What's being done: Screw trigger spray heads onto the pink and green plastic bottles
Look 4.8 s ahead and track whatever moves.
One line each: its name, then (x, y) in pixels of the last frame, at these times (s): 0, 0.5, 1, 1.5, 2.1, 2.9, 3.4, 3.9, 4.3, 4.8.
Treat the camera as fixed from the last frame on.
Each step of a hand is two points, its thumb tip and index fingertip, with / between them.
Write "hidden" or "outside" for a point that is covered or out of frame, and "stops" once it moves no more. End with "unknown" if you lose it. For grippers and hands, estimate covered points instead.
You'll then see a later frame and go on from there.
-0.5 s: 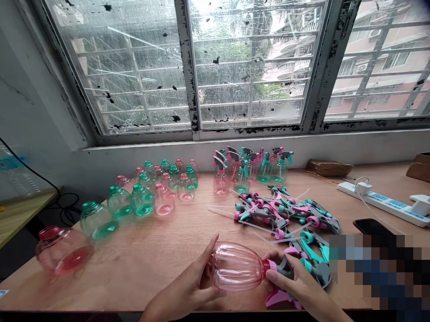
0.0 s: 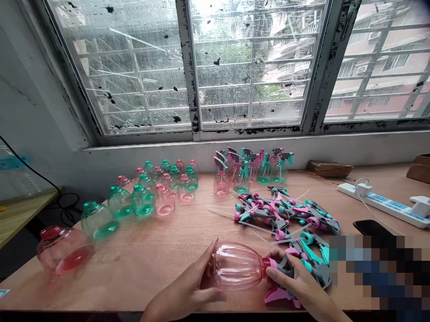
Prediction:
right hand: (266, 266)/(265, 262) (266, 266)/(265, 265) (266, 266)/(265, 264) (267, 267)/(266, 264) (267, 267)/(265, 261) (267, 266)/(267, 266) (267, 269)/(270, 271) stops

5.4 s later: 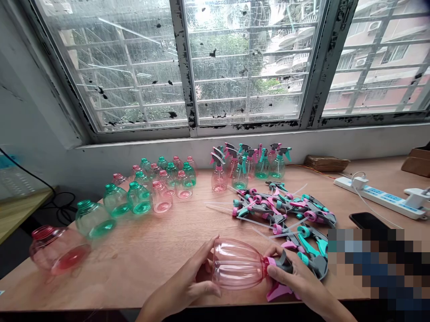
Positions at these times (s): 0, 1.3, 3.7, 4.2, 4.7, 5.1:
pink plastic bottle: (238, 264) hidden (255, 178) stops
pink and grey spray head: (282, 271) hidden (260, 161) stops
green plastic bottle: (140, 199) (140, 199) (153, 242) (216, 245) (221, 249) (227, 257)
teal and grey spray head: (316, 264) (316, 264) (304, 275) (314, 280) (327, 286) (269, 270)
left hand: (221, 292)/(219, 238) (220, 276)/(217, 230) (165, 235)/(142, 212) (206, 260)/(214, 230) (202, 263)/(218, 232) (226, 269)/(219, 235)

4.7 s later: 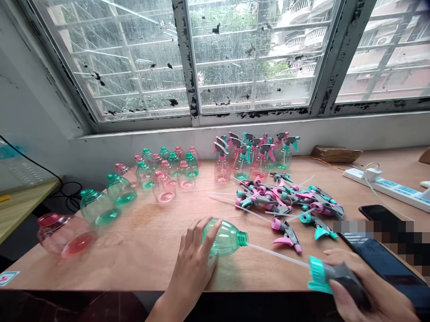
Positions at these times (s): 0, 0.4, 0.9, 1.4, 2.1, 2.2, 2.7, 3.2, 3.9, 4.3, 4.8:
green plastic bottle: (223, 239) (230, 247) (229, 241) (232, 245) stops
teal and grey spray head: (336, 280) (273, 262) (272, 249) (276, 260) stops
left hand: (204, 251)/(220, 223) (228, 258)/(221, 226) (230, 257)/(215, 219) (227, 262)/(205, 219) (231, 278)/(213, 223) (230, 278)/(213, 222) (230, 279)/(211, 222) stops
right hand: (329, 279)/(329, 272) (264, 244)/(261, 247) (258, 240)/(260, 235) (261, 253)/(263, 244) (260, 256)/(262, 248) stops

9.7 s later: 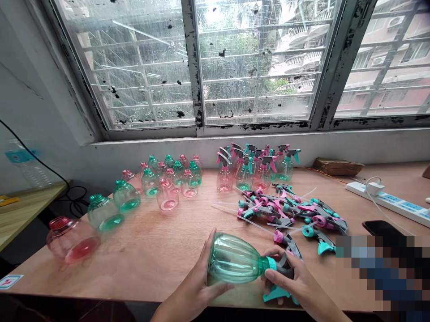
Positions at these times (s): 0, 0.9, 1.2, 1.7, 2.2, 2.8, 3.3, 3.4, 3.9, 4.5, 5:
left hand: (230, 285)/(215, 230) (232, 278)/(220, 232) (225, 284)/(219, 233) (227, 293)/(222, 239) (224, 299)/(219, 238) (224, 304)/(221, 240) (224, 295)/(213, 233) (224, 296)/(212, 234) (223, 290)/(214, 233) (223, 292)/(217, 235) (225, 291)/(218, 236)

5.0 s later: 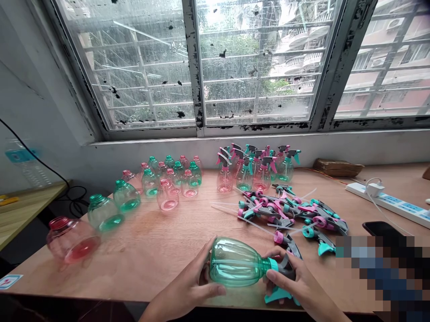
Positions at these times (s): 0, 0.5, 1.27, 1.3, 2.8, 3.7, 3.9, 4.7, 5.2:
left hand: (225, 292)/(218, 237) (224, 291)/(219, 238) (224, 291)/(218, 238) (224, 291)/(218, 238) (224, 292)/(220, 239) (224, 292)/(215, 234) (223, 302)/(214, 234) (225, 296)/(211, 233) (225, 295)/(215, 234)

